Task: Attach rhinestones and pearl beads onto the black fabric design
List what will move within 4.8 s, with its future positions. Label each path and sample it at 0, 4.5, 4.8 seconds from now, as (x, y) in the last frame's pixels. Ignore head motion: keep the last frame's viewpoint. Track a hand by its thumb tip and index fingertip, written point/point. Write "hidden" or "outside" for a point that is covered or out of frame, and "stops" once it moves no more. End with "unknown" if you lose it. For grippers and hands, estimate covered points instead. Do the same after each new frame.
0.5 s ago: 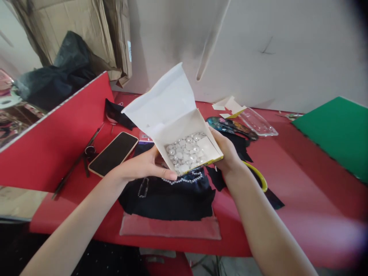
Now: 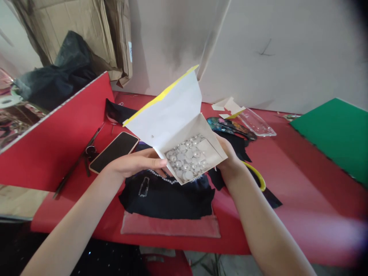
yellow and white cardboard bead box: (181, 138) (167, 124) (165, 118)
left hand: (168, 164)/(179, 166) (167, 151)/(173, 149) (169, 150)/(171, 139)
right hand: (200, 126)/(189, 133) (177, 147)/(169, 134) (177, 148)/(172, 135)

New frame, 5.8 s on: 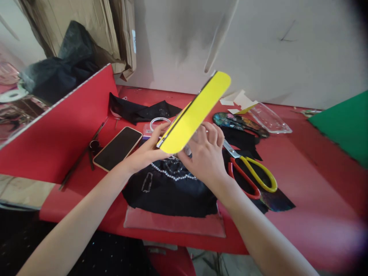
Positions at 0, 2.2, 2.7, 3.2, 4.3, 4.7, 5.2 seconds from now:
yellow and white cardboard bead box: (187, 123) (183, 126) (186, 125) (200, 138) (198, 136) (195, 136) (194, 142)
left hand: (174, 153)/(176, 128) (163, 149)/(171, 131) (172, 155)/(179, 135) (171, 152)/(174, 130) (175, 156)/(180, 138) (169, 149)/(175, 133) (165, 145)/(171, 131)
right hand: (179, 145)/(178, 132) (182, 146)/(175, 137) (181, 151)/(173, 138) (180, 148)/(170, 137) (184, 147)/(173, 139) (182, 147)/(169, 138) (182, 149)/(171, 145)

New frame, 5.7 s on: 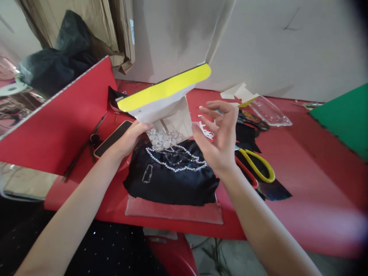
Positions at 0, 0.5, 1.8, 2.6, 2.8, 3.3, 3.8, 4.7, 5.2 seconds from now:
yellow and white cardboard bead box: (166, 111) (182, 123) (165, 109) (167, 133) (161, 136) (162, 102) (186, 104) stops
left hand: (152, 125)/(160, 116) (166, 129)/(159, 111) (160, 114)/(162, 108) (149, 122)/(169, 139) (151, 129)/(169, 140) (140, 118)/(153, 119) (154, 148)/(154, 143) (149, 147)/(151, 149) (151, 148)/(151, 147)

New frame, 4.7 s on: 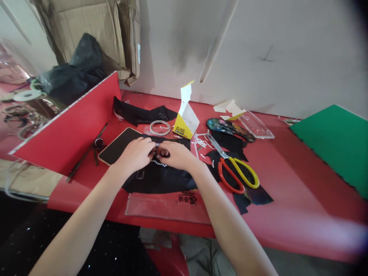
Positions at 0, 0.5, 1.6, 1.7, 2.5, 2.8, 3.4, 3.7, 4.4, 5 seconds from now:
yellow and white cardboard bead box: (186, 118) (186, 118) (186, 118) (186, 118) (184, 118) (185, 118) (184, 110) (182, 114) (165, 112) (172, 121)
left hand: (150, 152)/(151, 154) (151, 154)/(151, 152) (147, 151)/(148, 150) (147, 151)/(148, 150) (147, 145)/(147, 144) (146, 139)/(145, 138) (180, 123)/(180, 123) (177, 125)/(176, 120) (168, 141)/(157, 114) (165, 142)/(159, 119)
right hand: (160, 157)/(160, 157) (160, 159)/(161, 156) (166, 149)/(167, 148) (166, 145)/(168, 144) (196, 124)/(192, 122) (194, 125)/(190, 124) (178, 135)/(174, 137) (198, 123)/(198, 120) (196, 120)/(189, 117) (193, 123)/(189, 118)

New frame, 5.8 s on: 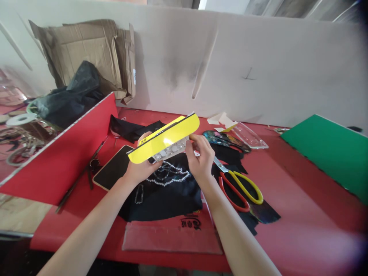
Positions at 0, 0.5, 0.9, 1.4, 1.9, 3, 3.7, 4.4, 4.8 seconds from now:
yellow and white cardboard bead box: (165, 142) (165, 139) (151, 128) (121, 115) (124, 113) (148, 122) (159, 125) (161, 127) (164, 130)
left hand: (161, 157)/(157, 140) (161, 158)/(157, 138) (160, 153)/(146, 135) (145, 140)/(125, 131) (145, 139)/(126, 129) (156, 147)/(140, 133) (165, 159)/(151, 136) (163, 156)/(154, 132) (162, 153)/(150, 130)
right hand: (188, 141)/(184, 137) (187, 141)/(183, 137) (186, 140)/(184, 129) (190, 150)/(191, 149) (191, 150)/(191, 149) (191, 150)/(191, 149) (190, 135)/(181, 130) (177, 141)/(169, 143) (175, 142)/(173, 150)

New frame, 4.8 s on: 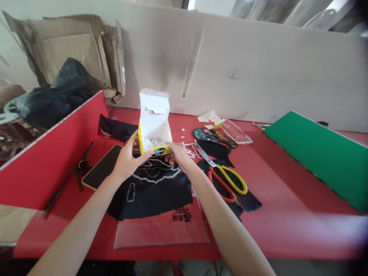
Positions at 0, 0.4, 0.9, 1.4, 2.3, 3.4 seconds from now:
yellow and white cardboard bead box: (154, 129) (162, 129) (185, 123) (192, 125) (192, 130) (192, 130)
long black fabric scrap: (120, 129) (120, 129) (120, 129) (120, 129) (119, 128) (145, 105)
left hand: (152, 152)/(140, 129) (154, 152)/(148, 138) (148, 152)/(147, 148) (148, 151)/(147, 149) (138, 149)/(139, 147) (124, 112)/(127, 114)
right hand: (166, 141)/(163, 148) (177, 140)/(175, 145) (190, 139)/(183, 143) (199, 141)/(194, 140) (122, 134)/(124, 127) (169, 63)/(159, 64)

